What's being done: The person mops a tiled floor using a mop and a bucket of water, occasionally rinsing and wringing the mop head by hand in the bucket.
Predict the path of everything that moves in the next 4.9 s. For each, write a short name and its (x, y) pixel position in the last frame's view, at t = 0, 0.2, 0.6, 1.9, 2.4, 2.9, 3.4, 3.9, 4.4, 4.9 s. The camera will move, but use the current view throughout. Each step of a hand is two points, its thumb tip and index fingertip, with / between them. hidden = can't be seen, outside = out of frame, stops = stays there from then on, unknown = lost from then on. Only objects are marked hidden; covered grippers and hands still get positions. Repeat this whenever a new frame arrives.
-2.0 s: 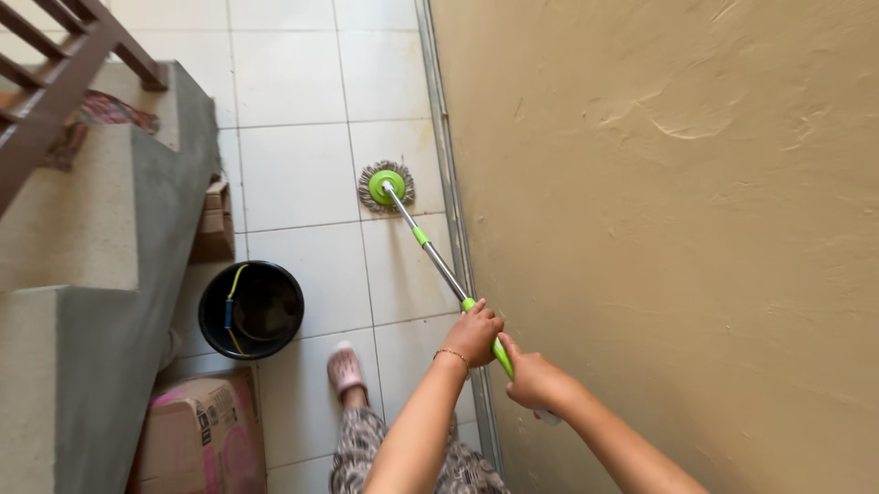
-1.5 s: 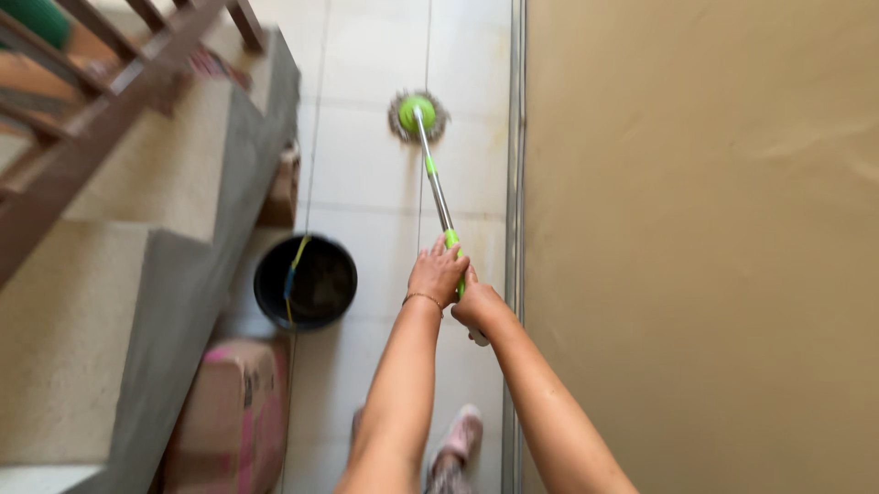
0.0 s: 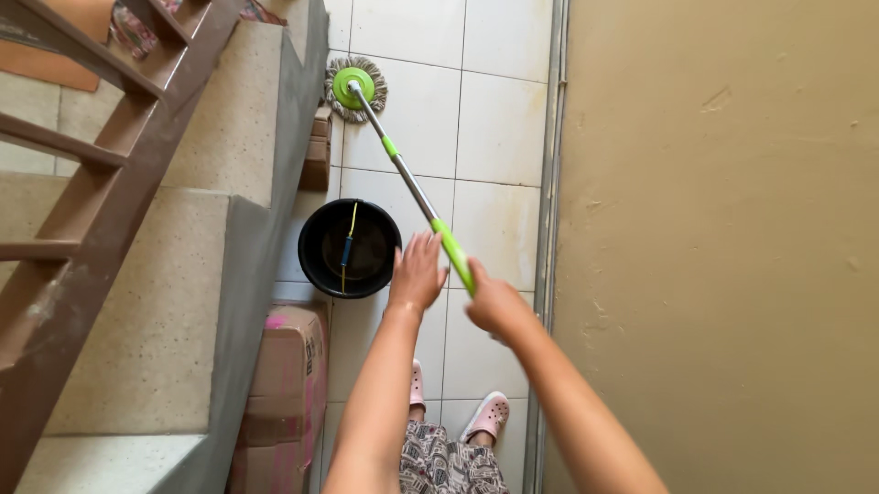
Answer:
green-handled spin mop: (408, 180) (475, 240) (470, 236) (403, 207) (376, 144) (494, 237) (441, 238) (412, 255) (448, 256) (373, 225)
black bucket with yellow handle: (349, 248) (349, 248) (349, 248) (340, 278) (349, 288) (409, 339) (386, 415) (362, 454) (299, 405) (299, 405)
left hand: (441, 272)/(434, 240) (434, 353)/(420, 330) (418, 335)/(407, 320) (372, 302)/(344, 294) (392, 308)/(381, 316) (436, 343)/(430, 352) (425, 410)/(419, 422) (406, 446)/(399, 458) (430, 392)/(406, 375) (441, 231)/(441, 228)
right hand: (480, 310)/(479, 261) (581, 391)/(575, 337) (547, 354)/(544, 308) (480, 328)/(467, 281) (433, 238)/(430, 196) (593, 274)/(558, 236) (603, 278)/(558, 246) (560, 290)/(518, 254) (595, 294)/(562, 264) (471, 258)/(441, 227)

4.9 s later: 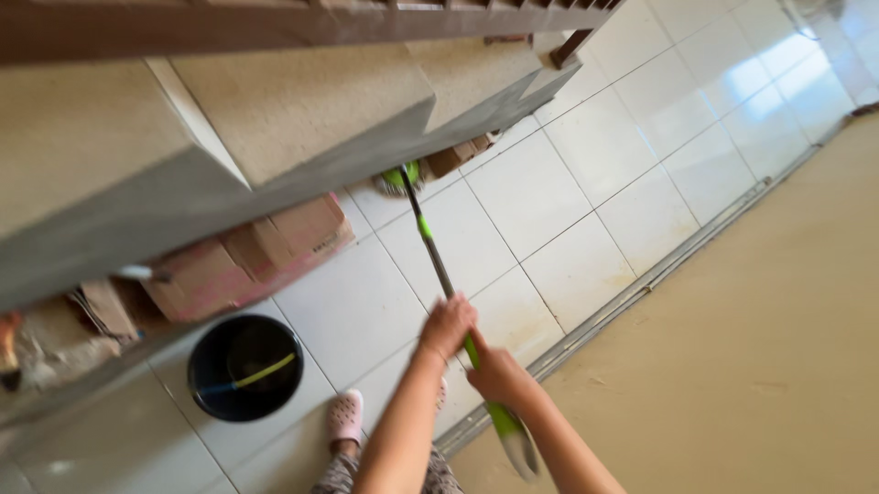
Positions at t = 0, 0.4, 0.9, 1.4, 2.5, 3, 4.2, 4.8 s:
green-handled spin mop: (437, 263) (470, 263) (426, 200) (395, 197) (426, 219) (419, 222) (511, 241) (455, 238)
left hand: (467, 323)/(470, 321) (525, 334)/(520, 314) (463, 264)/(459, 257) (440, 250)/(435, 248) (464, 279)/(454, 277) (436, 276)/(433, 278) (522, 283)/(513, 282) (481, 265)/(467, 270)
right hand: (472, 374)/(477, 325) (606, 403)/(596, 372) (522, 357)/(529, 321) (528, 275)/(527, 271) (577, 315)/(553, 312) (529, 336)/(522, 331) (658, 320)/(645, 312) (617, 265)/(602, 273)

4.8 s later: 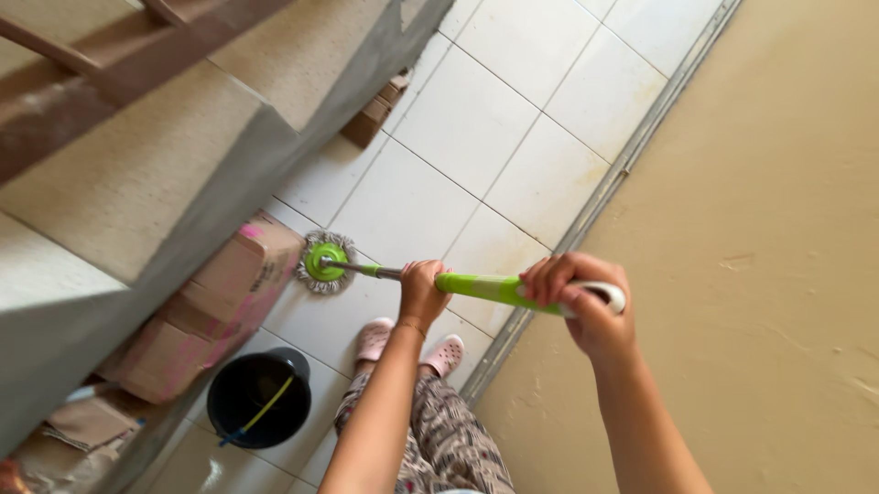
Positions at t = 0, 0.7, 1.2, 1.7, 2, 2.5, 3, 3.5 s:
green-handled spin mop: (396, 274) (371, 242) (408, 182) (404, 329) (437, 295) (413, 404) (398, 338) (454, 287)
left hand: (454, 263)/(441, 274) (443, 266)/(432, 273) (445, 239)/(433, 232) (433, 366)/(416, 356) (429, 316)/(436, 310) (413, 425)/(414, 418) (379, 380)/(395, 375) (271, 360)/(292, 334)
right hand: (561, 285)/(551, 291) (533, 296)/(522, 305) (385, 366)/(381, 358) outside outside outside outside/(351, 468) (403, 394)/(433, 364)

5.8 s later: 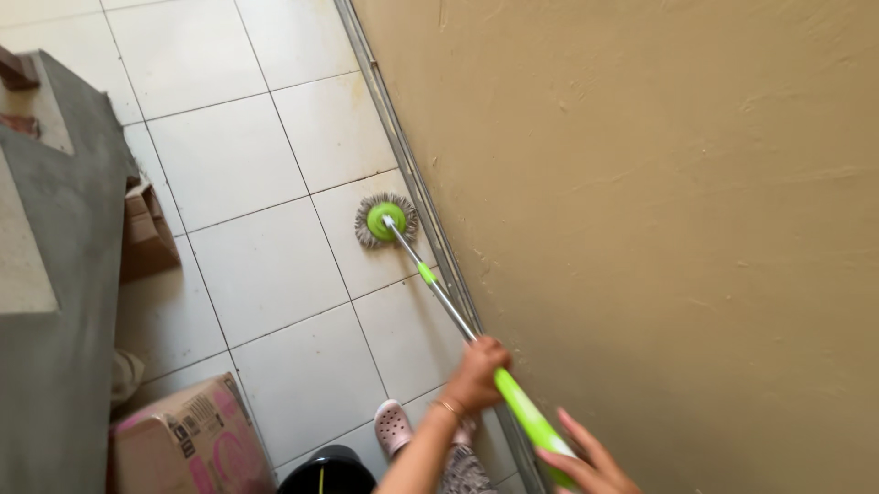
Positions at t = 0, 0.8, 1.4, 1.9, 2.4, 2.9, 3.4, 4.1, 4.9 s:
green-handled spin mop: (448, 305) (483, 347) (474, 256) (467, 289) (445, 234) (396, 193) (477, 258) (398, 204) (475, 305)
left hand: (513, 385)/(503, 373) (538, 376)/(528, 389) (526, 283)/(508, 283) (501, 304)/(493, 307) (506, 271)/(488, 270) (429, 247)/(430, 238) (535, 300)/(529, 295) (417, 236)/(422, 233) (480, 340)/(474, 317)
right hand: (562, 490)/(542, 460) outside (579, 330)/(566, 334) (584, 421)/(590, 438) (605, 314)/(586, 321) (470, 322)/(455, 316) (682, 351)/(682, 371) (471, 256)/(456, 250) (538, 375)/(518, 334)

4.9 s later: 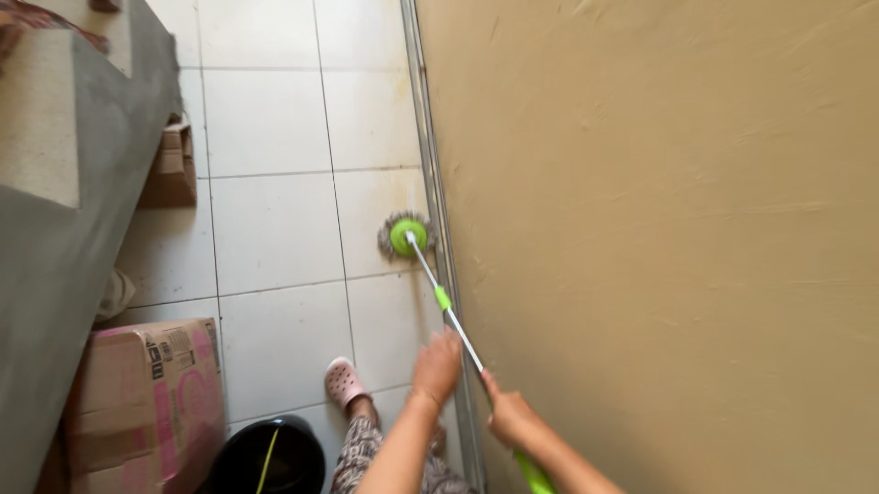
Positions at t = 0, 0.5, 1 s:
green-handled spin mop: (457, 327) (436, 239) (468, 332)
left hand: (452, 361)/(453, 337) (365, 359)/(361, 348) (433, 326)/(427, 309)
right hand: (499, 414)/(490, 367) (458, 313)/(456, 273) (528, 431)/(512, 379)

